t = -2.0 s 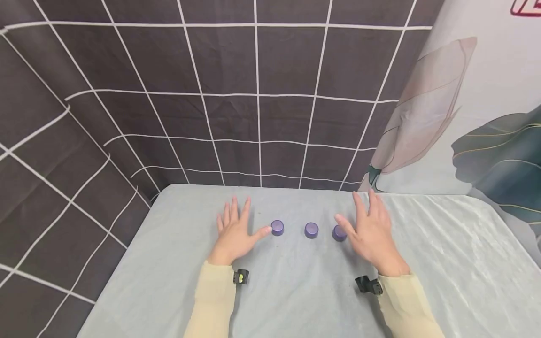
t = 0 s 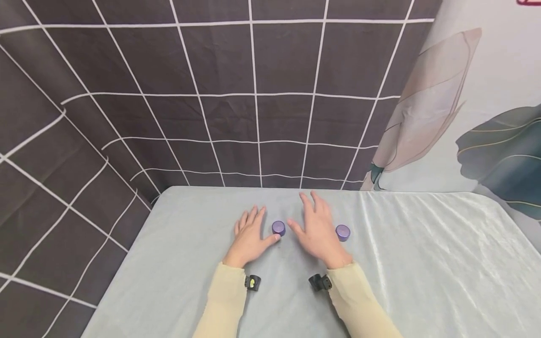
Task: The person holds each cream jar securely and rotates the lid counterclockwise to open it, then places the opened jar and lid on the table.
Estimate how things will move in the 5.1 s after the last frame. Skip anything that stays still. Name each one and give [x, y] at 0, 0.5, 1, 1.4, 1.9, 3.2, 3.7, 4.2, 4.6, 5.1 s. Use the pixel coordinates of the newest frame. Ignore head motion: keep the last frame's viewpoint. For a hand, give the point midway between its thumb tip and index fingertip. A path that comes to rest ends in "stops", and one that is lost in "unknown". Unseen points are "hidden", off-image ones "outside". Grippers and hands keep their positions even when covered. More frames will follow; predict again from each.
right hand: [299, 207] [290, 214] [285, 218] [285, 220] [283, 222] [281, 224] [281, 222] [281, 221] stops

